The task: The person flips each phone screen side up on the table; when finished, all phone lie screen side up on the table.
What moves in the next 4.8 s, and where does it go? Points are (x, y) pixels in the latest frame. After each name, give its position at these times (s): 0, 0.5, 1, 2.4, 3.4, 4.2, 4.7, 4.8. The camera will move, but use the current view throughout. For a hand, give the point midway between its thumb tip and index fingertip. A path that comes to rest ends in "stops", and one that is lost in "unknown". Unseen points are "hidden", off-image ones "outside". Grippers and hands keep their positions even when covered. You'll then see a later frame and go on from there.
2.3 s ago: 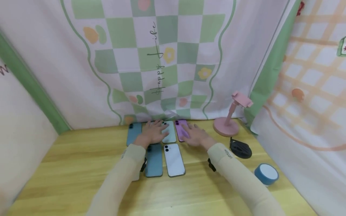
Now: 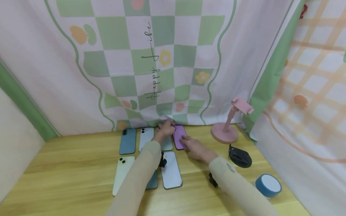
left hand: (181, 127) (181, 127) (180, 128) (187, 125) (191, 139) (191, 138) (173, 133) (172, 133)
right hand: (190, 144) (190, 143) (190, 144) (191, 138) (201, 140) (200, 140) (178, 138) (175, 140)

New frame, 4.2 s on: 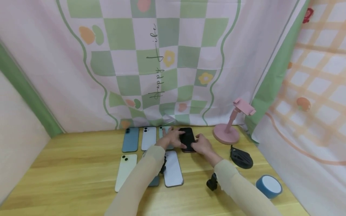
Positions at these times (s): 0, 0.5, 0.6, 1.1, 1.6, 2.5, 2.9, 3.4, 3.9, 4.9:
mint green phone: (165, 136) (165, 136) (166, 137) (165, 138) (165, 137) (165, 138) (165, 138) (165, 138) (165, 138) (167, 143)
left hand: (193, 138) (175, 133) (174, 132) (173, 133) (173, 134) (172, 129) (171, 127) (169, 127) (167, 130) (174, 126)
right hand: (202, 140) (180, 138) (177, 140) (176, 144) (176, 146) (176, 145) (175, 145) (175, 145) (175, 144) (179, 134)

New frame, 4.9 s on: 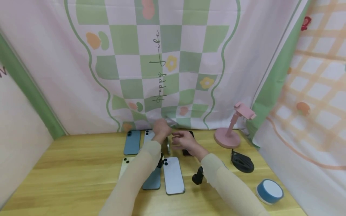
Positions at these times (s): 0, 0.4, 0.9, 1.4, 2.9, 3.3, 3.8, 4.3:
left hand: (175, 129) (177, 129) (177, 127) (180, 131) (177, 142) (173, 139) (159, 136) (158, 136)
right hand: (180, 137) (182, 136) (179, 138) (184, 139) (180, 139) (176, 137) (163, 140) (157, 146)

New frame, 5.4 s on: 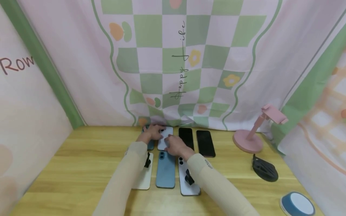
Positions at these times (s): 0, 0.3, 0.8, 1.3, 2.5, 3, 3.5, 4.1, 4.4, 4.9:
left hand: (172, 132) (172, 132) (172, 128) (173, 127) (166, 127) (167, 126) (172, 126) (177, 129) (175, 133) (175, 137)
right hand: (172, 145) (172, 144) (172, 144) (171, 144) (172, 142) (177, 134) (179, 135) (180, 138) stops

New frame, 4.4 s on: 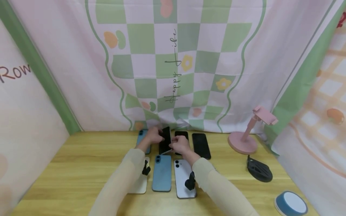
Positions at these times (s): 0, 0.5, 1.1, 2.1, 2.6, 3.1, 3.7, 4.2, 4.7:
right hand: (177, 142) (175, 141) (172, 142) (171, 142) (171, 142) (162, 139) (151, 146) stops

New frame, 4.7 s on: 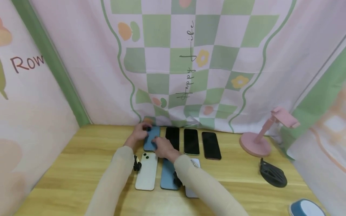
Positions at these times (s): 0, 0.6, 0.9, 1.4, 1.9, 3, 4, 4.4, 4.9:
left hand: (156, 130) (155, 128) (154, 131) (153, 129) (151, 126) (158, 132) (158, 139) (159, 138) (170, 138)
right hand: (161, 145) (160, 145) (160, 144) (160, 141) (162, 136) (161, 140) (160, 140) (160, 139) (183, 138)

